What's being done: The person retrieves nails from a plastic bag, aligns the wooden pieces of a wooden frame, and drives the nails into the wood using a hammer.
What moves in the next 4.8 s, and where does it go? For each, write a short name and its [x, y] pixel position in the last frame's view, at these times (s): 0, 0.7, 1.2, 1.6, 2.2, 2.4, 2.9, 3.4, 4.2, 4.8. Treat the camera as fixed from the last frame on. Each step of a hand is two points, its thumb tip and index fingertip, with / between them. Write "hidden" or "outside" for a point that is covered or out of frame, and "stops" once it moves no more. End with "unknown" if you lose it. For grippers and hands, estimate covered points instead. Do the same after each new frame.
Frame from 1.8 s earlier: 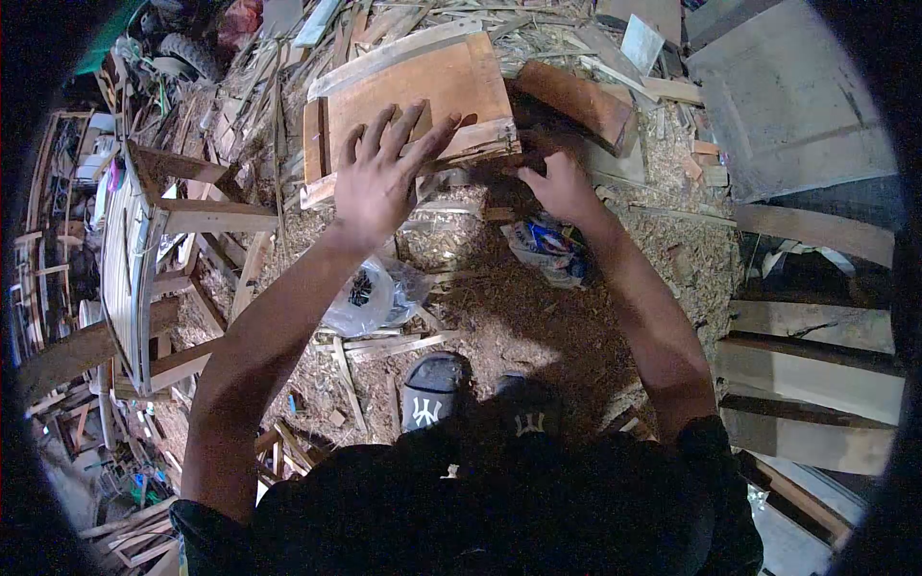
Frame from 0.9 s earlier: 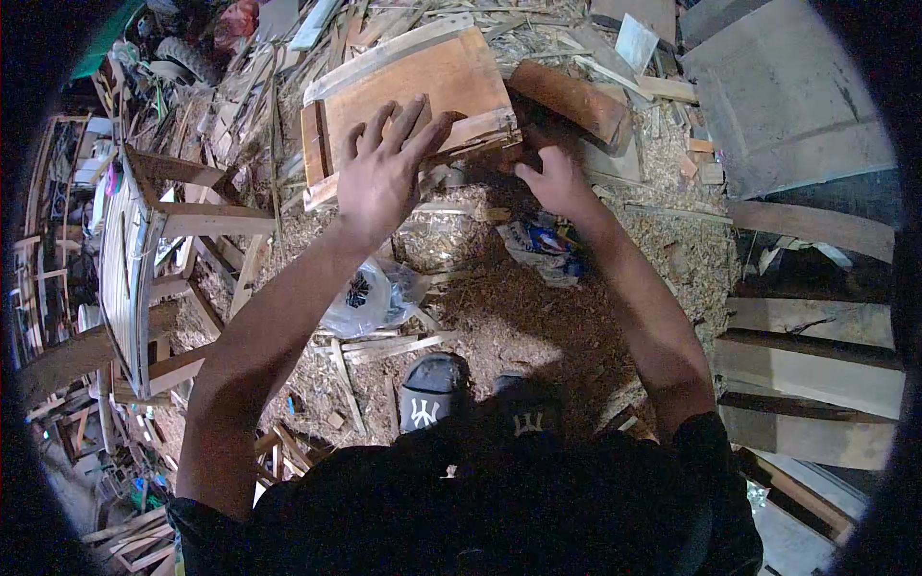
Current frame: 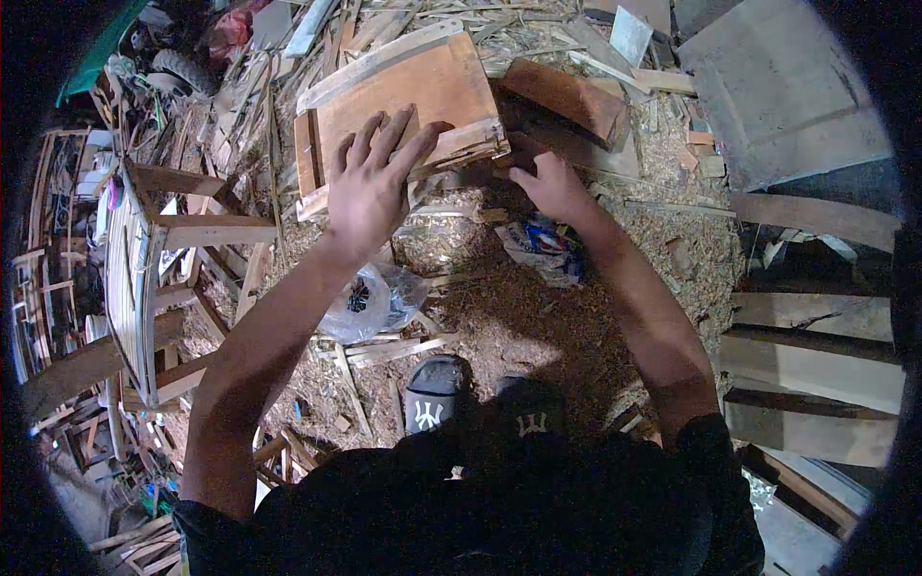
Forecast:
left hand: [412, 172]/[438, 120] [405, 172]/[422, 116] [377, 218]/[365, 148] [359, 224]/[342, 157] [390, 204]/[389, 133] [416, 188]/[418, 112] [416, 174]/[437, 118] [409, 173]/[436, 121] [410, 173]/[440, 121] [433, 176]/[438, 116]
right hand: [510, 168]/[518, 151] [508, 177]/[523, 152] [514, 217]/[508, 206] [507, 254]/[493, 247] [520, 217]/[511, 205] [542, 137]/[543, 118] [495, 111]/[495, 97] [494, 110]/[491, 97] [494, 116]/[492, 104] [489, 123]/[483, 108]

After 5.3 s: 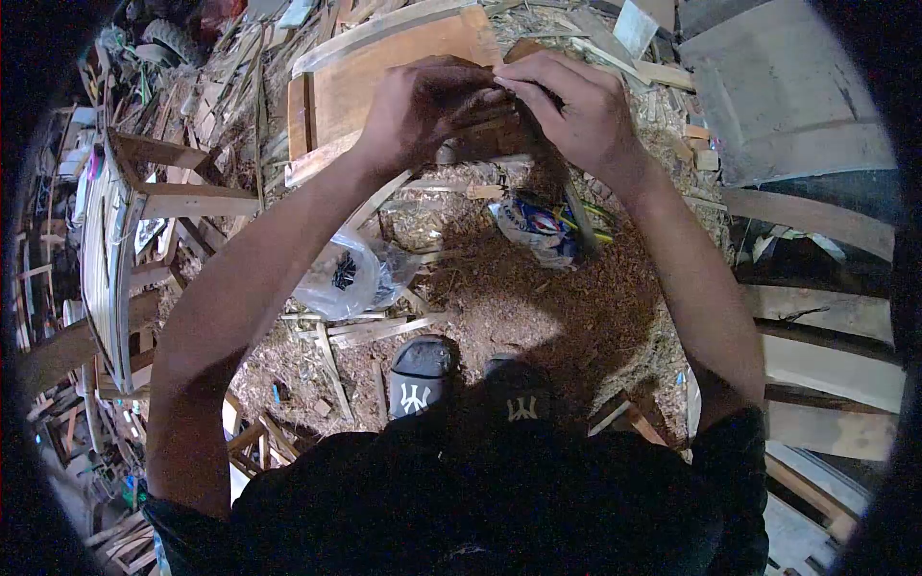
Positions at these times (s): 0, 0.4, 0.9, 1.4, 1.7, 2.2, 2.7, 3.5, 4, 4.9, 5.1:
hammer with wooden handle: [572, 199] [572, 199] [572, 199] [577, 189] [614, 132] [626, 111] [597, 118] [597, 121] [608, 114] [597, 109] [650, 57]
left hand: [487, 99]/[493, 81] [496, 95]/[491, 81] [491, 98]/[496, 80] [497, 95]/[496, 81] [491, 92]/[493, 78] [500, 100]/[499, 88] [502, 93]/[502, 84] [504, 102]/[501, 86] [506, 84]/[500, 76] [505, 75]/[499, 75] [505, 76]/[498, 75]
right hand: [508, 82]/[504, 69] [513, 81]/[508, 69] [559, 101]/[558, 87] [577, 187]/[585, 179] [641, 192]/[640, 193] [700, 209]/[676, 138] [679, 208]/[642, 142] [674, 217]/[641, 150] [676, 205]/[651, 142] [674, 188]/[646, 129] [703, 169]/[675, 113]

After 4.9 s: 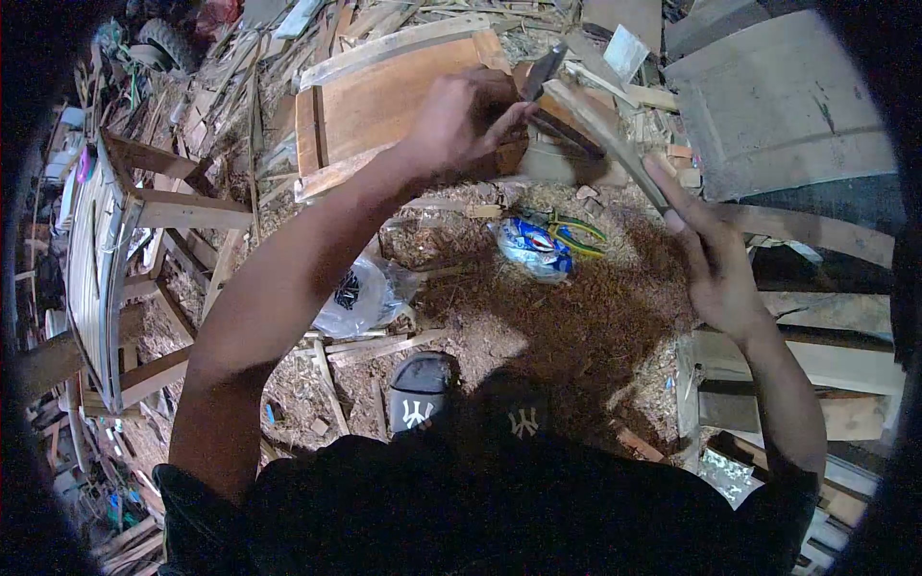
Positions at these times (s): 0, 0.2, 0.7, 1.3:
hammer with wooden handle: [611, 141] [661, 98] [609, 142] [688, 97]
right hand: [675, 212]/[652, 160] [700, 195]/[677, 146] [678, 211]/[647, 162] [725, 185]/[708, 127]

